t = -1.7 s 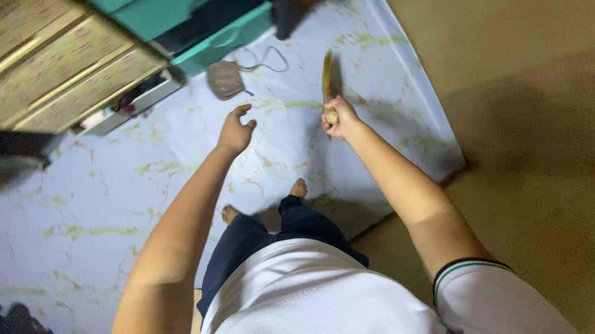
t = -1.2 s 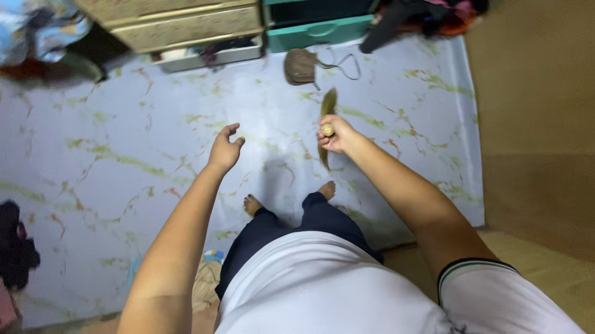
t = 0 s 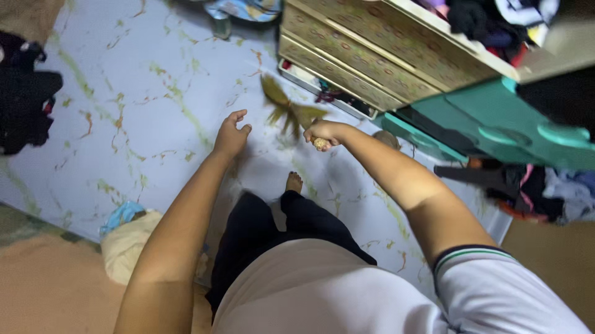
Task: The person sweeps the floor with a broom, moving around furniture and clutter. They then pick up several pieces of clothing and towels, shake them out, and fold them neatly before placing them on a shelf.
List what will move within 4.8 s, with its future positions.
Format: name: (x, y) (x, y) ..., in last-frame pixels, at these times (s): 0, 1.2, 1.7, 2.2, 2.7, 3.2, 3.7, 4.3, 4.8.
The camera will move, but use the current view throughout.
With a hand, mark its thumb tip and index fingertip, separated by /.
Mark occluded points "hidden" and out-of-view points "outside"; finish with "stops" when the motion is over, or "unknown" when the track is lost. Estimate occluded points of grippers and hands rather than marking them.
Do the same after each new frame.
yellow grass broom: (296, 116) outside outside outside outside outside outside outside outside
left hand: (250, 126)/(244, 112) outside outside outside outside outside outside outside outside
right hand: (306, 139)/(310, 140) outside outside outside (146, 14)/(143, 16) (174, 2)/(184, 10) outside outside outside

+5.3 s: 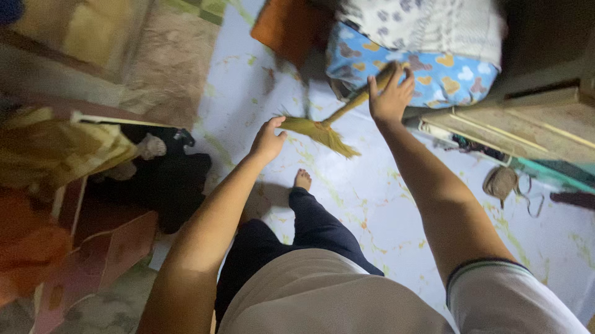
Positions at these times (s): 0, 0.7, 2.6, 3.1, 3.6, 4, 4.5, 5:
yellow grass broom: (337, 115) (292, 239) stops
purple floral cloth: outside outside outside outside outside (121, 208) (209, 253) (259, 210)
left hand: (285, 134)/(282, 118) (69, 216)/(46, 202) outside outside outside (135, 181)/(125, 154) (162, 237)/(191, 229) (219, 204)/(239, 208)
right hand: (369, 77)/(399, 60) (170, 152)/(180, 130) unknown

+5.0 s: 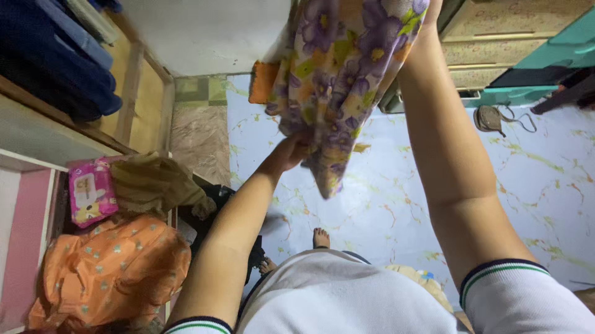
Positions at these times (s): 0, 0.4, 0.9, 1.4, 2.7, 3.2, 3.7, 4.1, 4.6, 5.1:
purple floral cloth: (342, 79) (339, 105) (306, 126) (305, 102) (307, 110) (300, 114) (294, 115) (295, 116) (318, 117) (320, 120)
left hand: (306, 131)/(319, 132) (275, 99)/(288, 100) (237, 77)/(245, 79) (188, 74)/(201, 63) (188, 91)/(198, 78) (171, 91)/(183, 82) (171, 86)/(180, 80) (172, 86)/(169, 77) (279, 44)/(286, 24) (327, 63)/(329, 32)
right hand: outside (389, 36)/(380, 40) (388, 65)/(384, 75) (405, 67)/(395, 68) (413, 30)/(394, 33) (417, 57)/(409, 33) (414, 65)/(407, 59) (425, 41)/(424, 35) (372, 41)/(386, 34) (342, 40)/(348, 38)

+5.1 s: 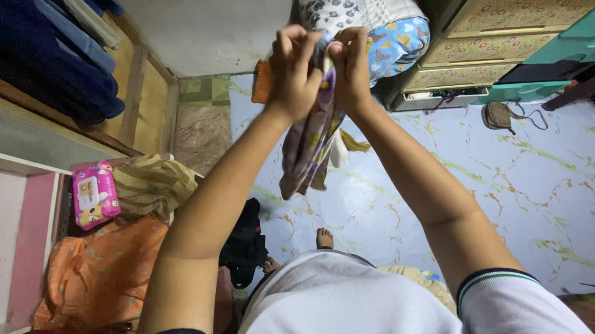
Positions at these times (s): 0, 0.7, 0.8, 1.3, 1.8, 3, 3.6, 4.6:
purple floral cloth: (314, 125) (340, 98) (334, 94) (336, 82) (324, 106) (314, 125) (313, 129) (293, 128)
left hand: (320, 67)/(321, 36) (268, 111)/(271, 111) (255, 95)/(262, 98) (269, 73)/(267, 47) (256, 74)/(282, 74) (265, 98)/(261, 79) (282, 128)/(276, 93) (281, 122)/(305, 112)
right hand: (335, 43)/(341, 41) (406, 4)/outside (416, 3)/outside (442, 2)/(403, 5) (367, 65)/(349, 58) (352, 80)/(363, 67) (343, 107)/(340, 77) (288, 109)/(281, 99)

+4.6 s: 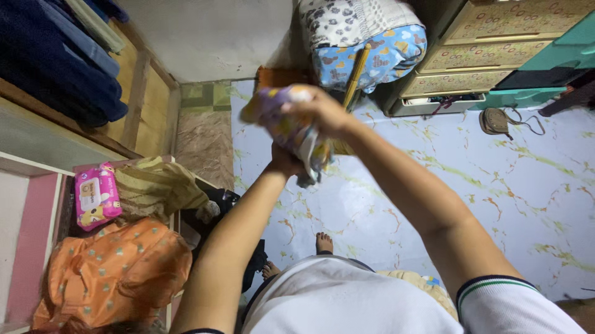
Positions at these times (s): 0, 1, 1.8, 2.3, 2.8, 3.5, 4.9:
purple floral cloth: (293, 128) (283, 118) (199, 149) (171, 175) (185, 167) (174, 177) (133, 184)
pink baby wipes pack: (96, 195) (96, 195) (96, 195) (96, 195) (104, 191) (83, 194) (27, 236)
yellow striped towel: (156, 187) (156, 187) (156, 187) (156, 187) (156, 187) (156, 187) (117, 191)
left hand: (281, 123)/(304, 113) (247, 110)/(277, 96) (154, 154)/(164, 146) (175, 172)/(180, 162) (127, 200)/(133, 205) (89, 214)/(78, 224) (150, 187)/(149, 192)
right hand: (288, 109)/(281, 99) (323, 112)/(300, 114) (247, 139)/(241, 139) (199, 191)/(181, 167) (200, 168)/(196, 164) (189, 172)/(187, 170) (147, 171)/(145, 172)

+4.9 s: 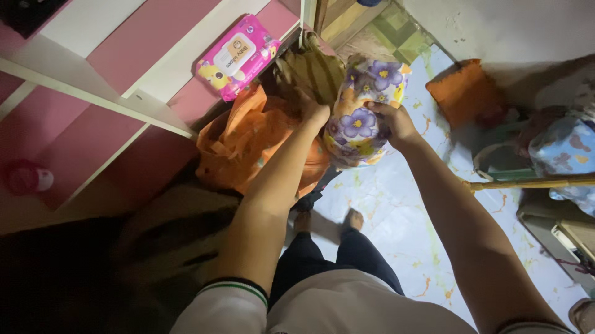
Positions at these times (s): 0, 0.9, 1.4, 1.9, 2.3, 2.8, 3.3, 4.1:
purple floral cloth: (364, 111) (387, 86) (371, 63) (326, 70) (333, 68) (340, 76) stops
yellow striped towel: (310, 76) (349, 59) (377, 145) (391, 172) (400, 169) (458, 179) (503, 173) (574, 246)
left hand: (327, 94)/(316, 94) (313, 52)/(309, 48) (361, 141)/(363, 148) (381, 155)/(388, 162) (393, 160)/(396, 168) (425, 123)/(436, 125) (452, 116)/(456, 98) outside
right hand: (373, 104)/(366, 100) (407, 75)/(411, 77) (380, 55)/(381, 58) (334, 81)/(330, 60) (348, 97)/(341, 65) (440, 109)/(404, 123) (557, 139)/(516, 125) outside

